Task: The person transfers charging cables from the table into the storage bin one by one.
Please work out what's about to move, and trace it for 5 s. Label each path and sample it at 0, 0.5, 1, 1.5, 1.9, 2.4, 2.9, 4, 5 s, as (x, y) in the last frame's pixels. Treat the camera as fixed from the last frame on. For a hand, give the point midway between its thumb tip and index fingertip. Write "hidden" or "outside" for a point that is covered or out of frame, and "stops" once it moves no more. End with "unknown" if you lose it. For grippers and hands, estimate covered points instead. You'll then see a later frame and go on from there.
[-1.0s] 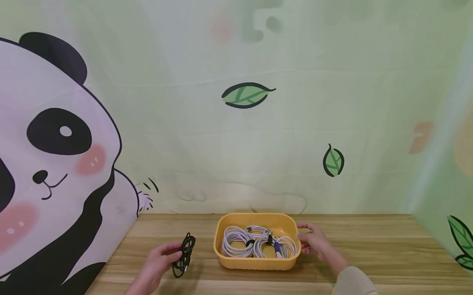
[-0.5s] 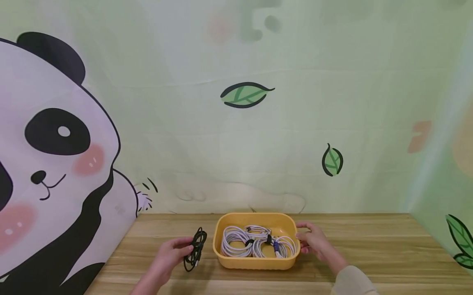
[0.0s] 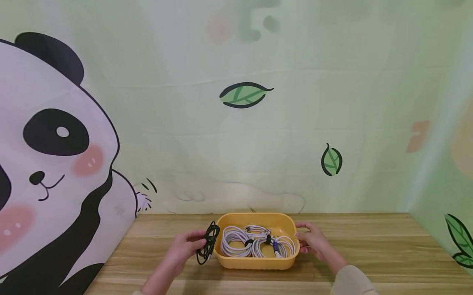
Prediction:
coiled black charging cable: (208, 243) (223, 235) (234, 229) (246, 225) (255, 226) (265, 231) (273, 228) (276, 231) (281, 234)
left hand: (207, 230) (220, 223) (230, 218) (240, 214) (249, 215) (259, 220) (267, 217) (268, 219) (272, 222)

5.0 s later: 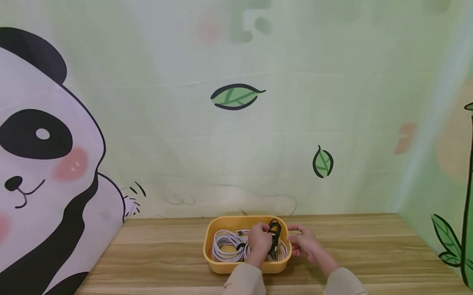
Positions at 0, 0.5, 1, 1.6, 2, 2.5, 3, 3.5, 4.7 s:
left hand: (265, 224) (266, 225) (267, 227) (267, 228) (267, 228) (267, 226) (265, 224) (264, 219) (231, 207)

